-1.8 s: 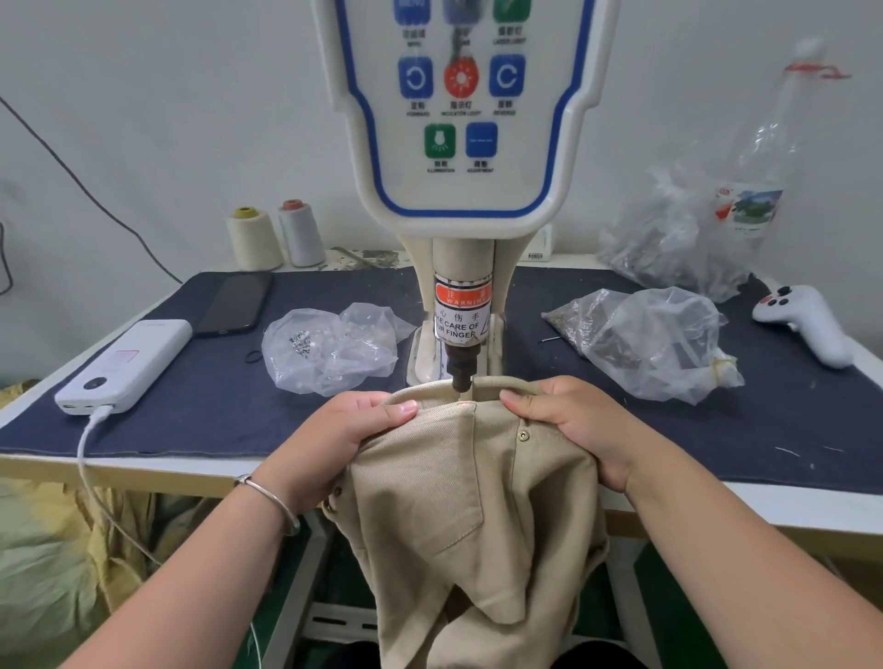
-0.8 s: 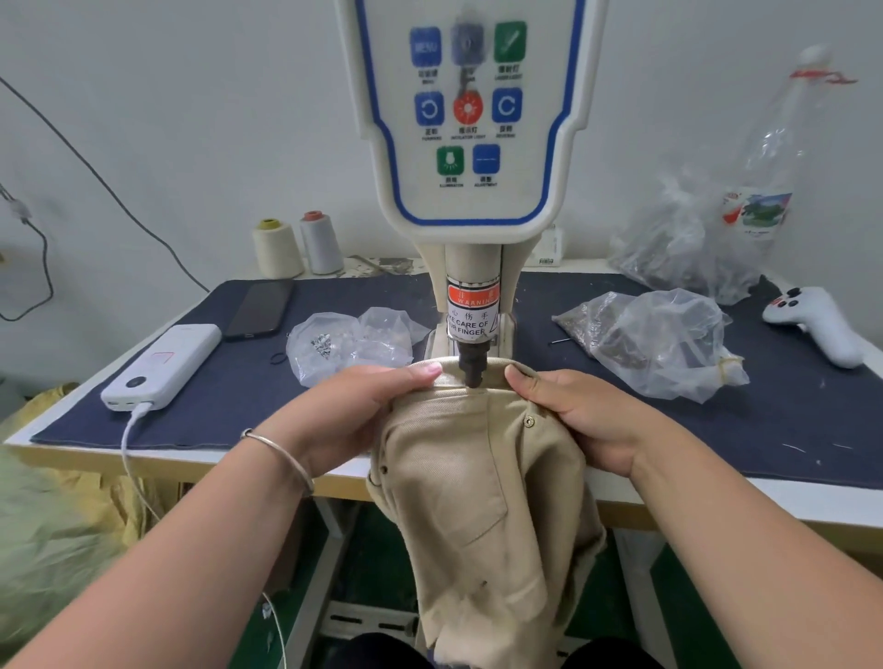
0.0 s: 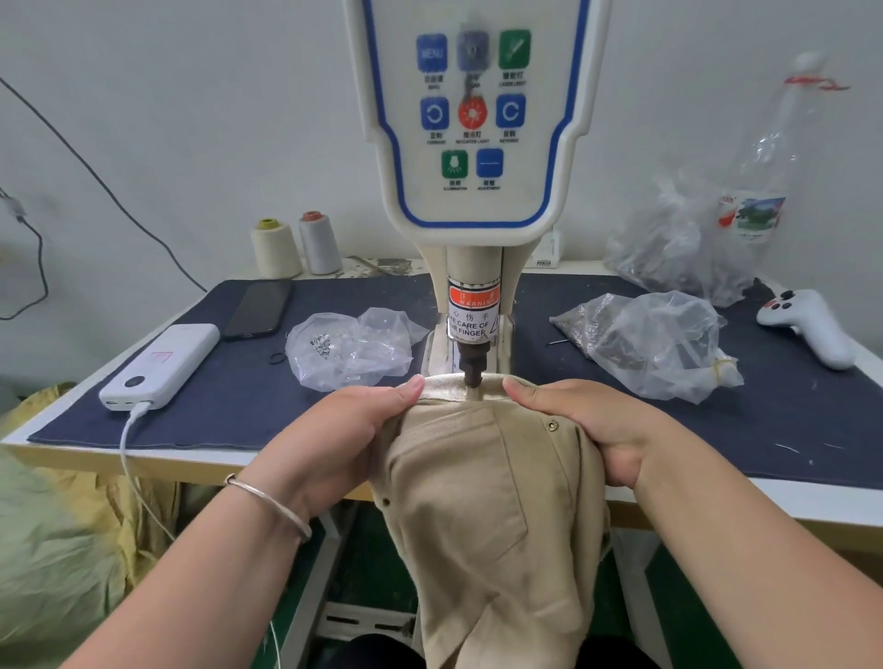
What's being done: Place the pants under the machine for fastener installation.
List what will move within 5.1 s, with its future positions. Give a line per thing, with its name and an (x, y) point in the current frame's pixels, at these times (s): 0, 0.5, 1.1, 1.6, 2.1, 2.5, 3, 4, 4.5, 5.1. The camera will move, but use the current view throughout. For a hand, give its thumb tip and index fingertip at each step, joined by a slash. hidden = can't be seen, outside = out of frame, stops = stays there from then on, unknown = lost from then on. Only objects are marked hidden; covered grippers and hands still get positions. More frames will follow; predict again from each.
left hand: (429, 385)/(450, 412) (420, 395)/(417, 425) (429, 386)/(416, 426) (424, 378)/(382, 413) (422, 391)/(383, 429) (424, 394)/(385, 427) (419, 388)/(389, 437) (424, 378)/(392, 423) (421, 383)/(383, 416) (425, 392)/(384, 418)
right hand: (505, 391)/(493, 422) (510, 396)/(481, 410) (498, 387)/(501, 403) (501, 387)/(526, 414) (506, 385)/(512, 414) (507, 392)/(536, 417) (512, 384)/(528, 418) (515, 380)/(506, 411) (509, 380)/(503, 411) (508, 382)/(512, 413)

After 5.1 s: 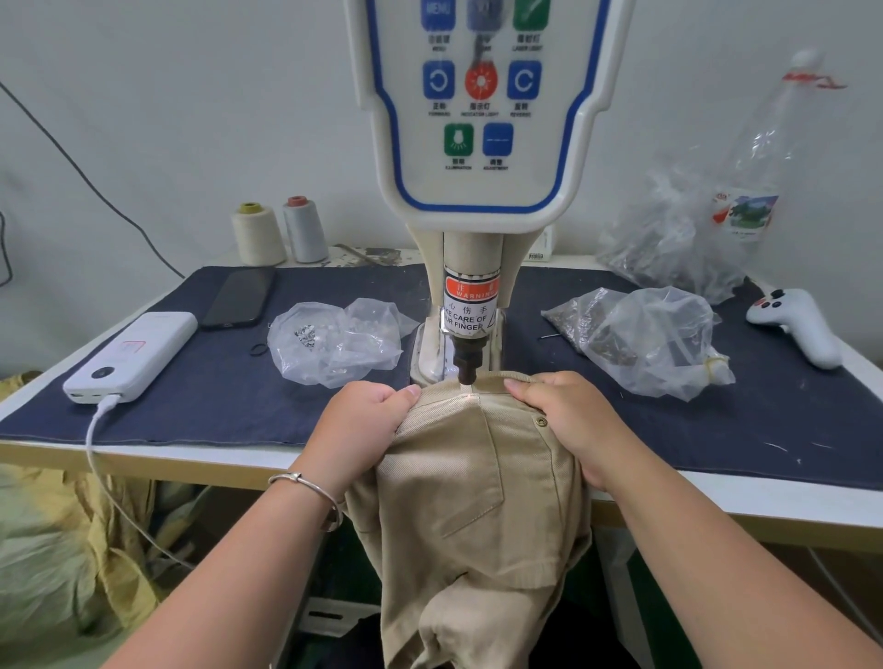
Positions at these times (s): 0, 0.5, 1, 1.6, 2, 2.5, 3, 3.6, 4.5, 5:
beige pants: (469, 516) (469, 519) (475, 513) (531, 594) outside outside outside outside outside outside
left hand: (415, 388)/(372, 414) (416, 391)/(374, 415) (414, 358)/(375, 415) (426, 429)/(459, 475) (456, 526)/(490, 551) (495, 585)/(504, 543) (525, 654)/(531, 586) (498, 555)/(523, 541) (496, 553)/(481, 622) (452, 646)/(445, 623)
right hand: (502, 378)/(504, 410) (504, 378)/(508, 412) (516, 367)/(508, 402) (601, 469)/(545, 477) (799, 610)/(688, 589) (669, 528)/(572, 540) outside/(690, 639) (588, 598)/(569, 444) (730, 649)/(594, 540) (719, 623)/(625, 601)

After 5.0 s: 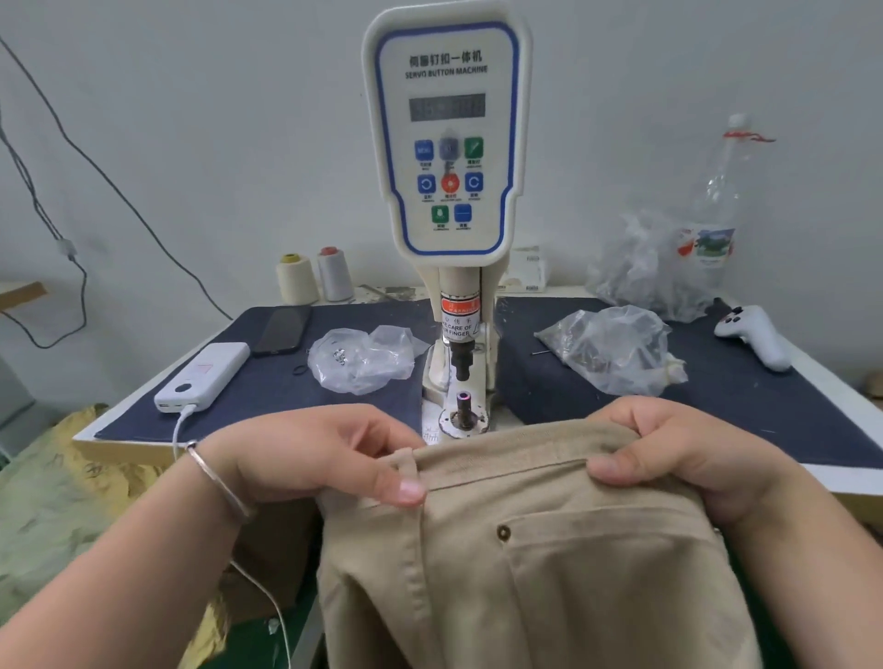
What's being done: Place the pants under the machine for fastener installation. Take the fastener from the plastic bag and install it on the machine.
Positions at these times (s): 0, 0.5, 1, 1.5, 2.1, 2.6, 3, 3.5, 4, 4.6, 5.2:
beige pants: (531, 559) (508, 538) (531, 570) (532, 559) (383, 504) (376, 498) stops
small metal rivet cap: hidden hidden hidden hidden hidden hidden hidden hidden hidden (489, 373) (466, 385)
left hand: (438, 492)/(439, 505) (408, 416)/(411, 440) (513, 446)/(511, 473) (445, 516)/(464, 516) (365, 410)/(353, 408) (358, 401)/(338, 411) (355, 400)/(363, 409) stops
right hand: (598, 487)/(551, 488) (642, 479)/(593, 475) (576, 528)/(515, 482) (609, 484)/(549, 447) (655, 370)/(630, 360) (598, 374)/(611, 383) (601, 359)/(601, 364) (617, 357)/(607, 368) (628, 339)/(624, 343) (487, 376)/(482, 380) (462, 388)/(454, 396)

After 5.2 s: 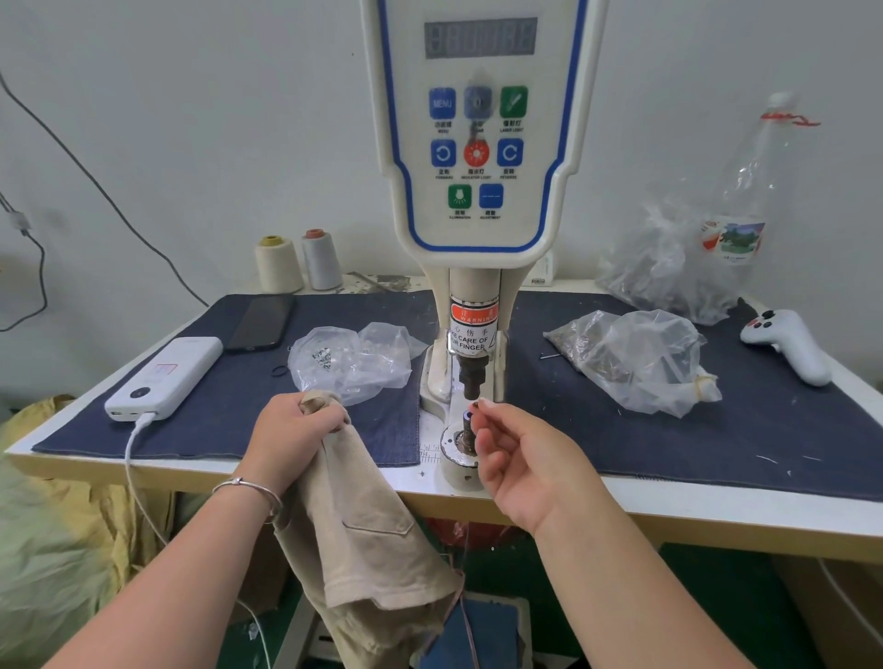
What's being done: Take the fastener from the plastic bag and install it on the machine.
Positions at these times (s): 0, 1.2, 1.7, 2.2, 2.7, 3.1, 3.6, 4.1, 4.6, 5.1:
beige pants: (362, 538) (361, 536) (362, 538) (362, 539) (354, 532) (348, 524) stops
left hand: (340, 416)/(349, 425) (339, 417)/(347, 426) (339, 416)/(349, 426) (339, 415)/(350, 426) (342, 410)/(313, 434) (342, 411)/(306, 430) (341, 408)/(311, 430) stops
right hand: (470, 407)/(461, 416) (477, 409)/(462, 404) (496, 405)/(458, 402) (493, 431)/(475, 424) (355, 349)/(345, 340) (333, 355)/(329, 347) (340, 349)/(339, 339) stops

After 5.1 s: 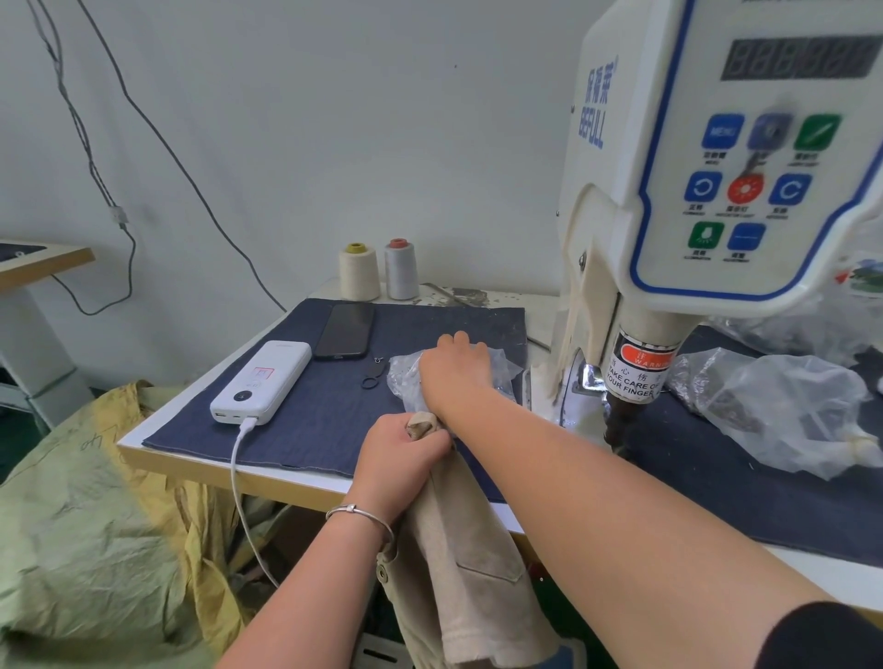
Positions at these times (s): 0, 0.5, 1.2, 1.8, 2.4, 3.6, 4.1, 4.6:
left hand: (446, 433)/(430, 459) (444, 434)/(429, 459) (446, 435)/(433, 461) (443, 436)/(428, 459) (447, 433)/(429, 461) (448, 443)/(455, 439) stops
right hand: (434, 373)/(432, 357) (439, 376)/(435, 358) (440, 371)/(435, 360) (436, 372)/(431, 360) (442, 365)/(437, 353) (783, 492)/(788, 501) (798, 518)/(798, 528) (773, 507)/(778, 504)

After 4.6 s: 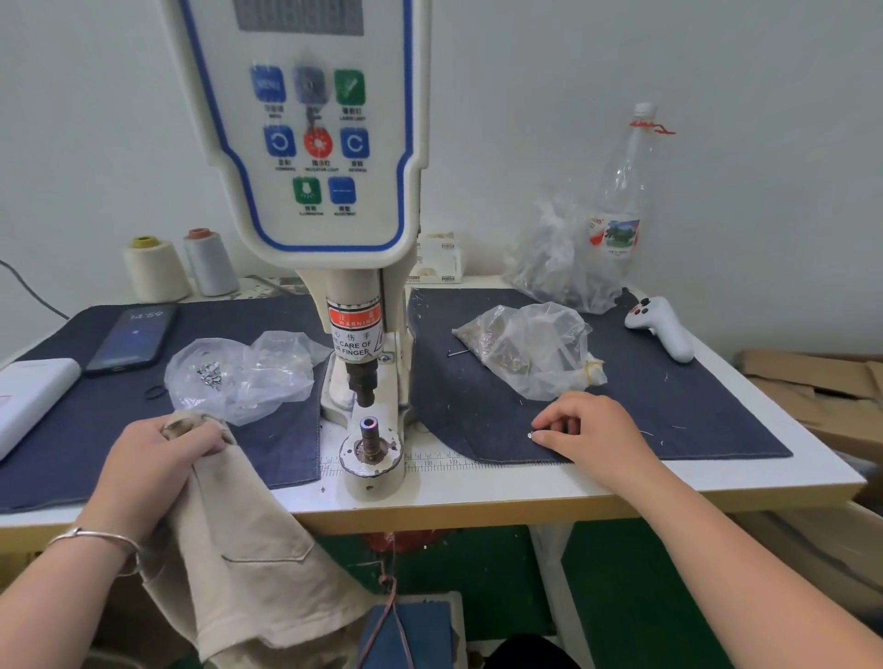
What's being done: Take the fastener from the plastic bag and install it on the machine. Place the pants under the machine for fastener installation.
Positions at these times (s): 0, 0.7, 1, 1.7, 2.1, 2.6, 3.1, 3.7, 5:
beige pants: (251, 559) (253, 567) (254, 569) (249, 566) (249, 568) (248, 569) (224, 593) outside (406, 531)
small silver rivet stud: (531, 436) (527, 430) (435, 412) (360, 418) (358, 420) (360, 421) (364, 425) (364, 425) hidden
left hand: (221, 438)/(236, 439) (220, 436)/(237, 441) (219, 437)/(236, 444) (216, 438)/(231, 445) (218, 436)/(233, 443) (217, 436)/(236, 441) (219, 463)/(216, 479) outside (343, 403)/(311, 443)
right hand: (529, 433)/(531, 429) (530, 431)/(530, 435) (437, 416)/(437, 416) (366, 414)/(368, 416) (360, 415)/(366, 419) (364, 418)/(367, 416) (426, 436)/(414, 442) outside/(336, 641) (427, 385)/(452, 430)

